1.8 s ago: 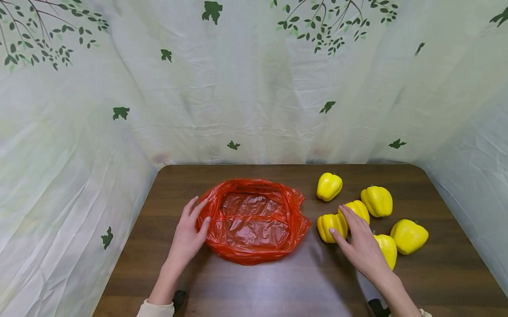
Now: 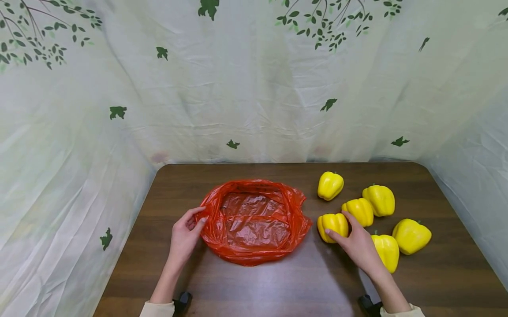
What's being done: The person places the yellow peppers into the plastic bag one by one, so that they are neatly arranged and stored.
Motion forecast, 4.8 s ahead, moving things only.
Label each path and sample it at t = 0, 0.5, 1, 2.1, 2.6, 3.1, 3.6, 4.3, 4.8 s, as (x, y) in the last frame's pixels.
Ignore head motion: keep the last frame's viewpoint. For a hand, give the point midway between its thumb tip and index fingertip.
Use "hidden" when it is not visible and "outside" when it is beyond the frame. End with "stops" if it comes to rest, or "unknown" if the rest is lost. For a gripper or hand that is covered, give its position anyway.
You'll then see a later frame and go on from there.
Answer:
yellow bell pepper: (333, 228) (332, 228) (331, 231) (329, 226) (320, 222) (309, 218) (295, 213) (279, 210) (271, 208)
right hand: (324, 219) (324, 220) (322, 223) (323, 217) (314, 215) (303, 211) (288, 206) (270, 204) (261, 202)

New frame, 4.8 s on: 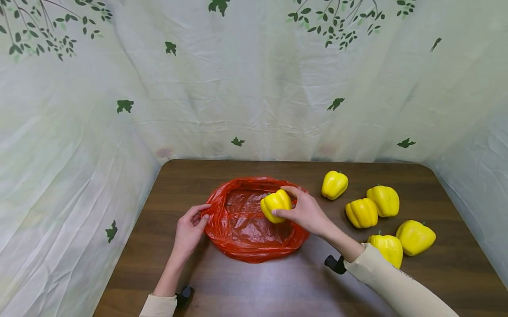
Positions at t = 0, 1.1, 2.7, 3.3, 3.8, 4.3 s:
yellow bell pepper: (276, 206) (257, 202) hidden (239, 199) (240, 198) hidden
right hand: (266, 199) (246, 195) unknown

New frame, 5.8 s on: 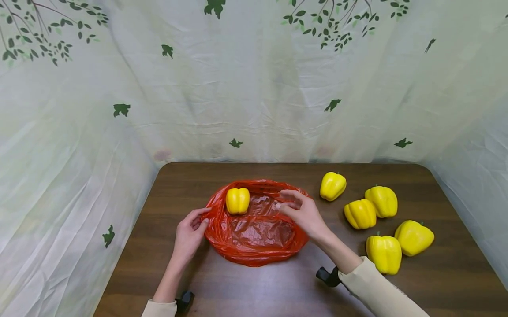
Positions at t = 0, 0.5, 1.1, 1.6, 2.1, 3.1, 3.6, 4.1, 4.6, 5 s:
right hand: (267, 199) (289, 195) (312, 184) (323, 178) (329, 175) (324, 177) (324, 178) (325, 177) (324, 174) (323, 172)

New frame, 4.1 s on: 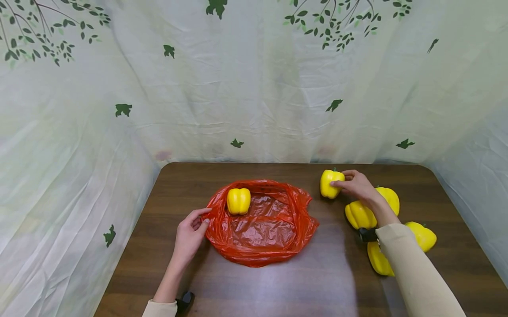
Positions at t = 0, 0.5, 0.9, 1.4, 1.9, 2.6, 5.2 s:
yellow bell pepper: (332, 184) (332, 182) (331, 180) (326, 181) (319, 181) (305, 186) hidden
right hand: (326, 178) (325, 175) (324, 173) (319, 173) (313, 175) (299, 179) unknown

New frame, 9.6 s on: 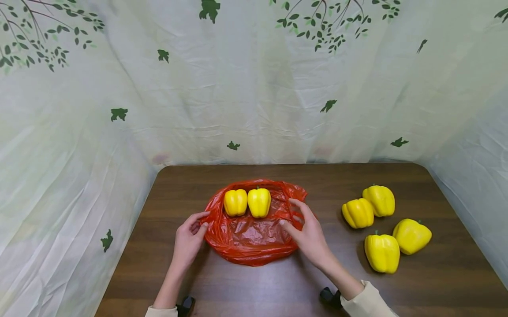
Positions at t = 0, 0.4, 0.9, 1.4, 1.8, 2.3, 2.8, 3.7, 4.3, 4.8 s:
yellow bell pepper: (357, 213) (357, 213) (357, 213) (357, 213) (357, 213) (357, 212) (351, 211) (348, 211) (342, 207) (333, 204)
right hand: (273, 209) (291, 210) (316, 209) (337, 208) (347, 206) (348, 203) (342, 204) (340, 204) (335, 200) (328, 197)

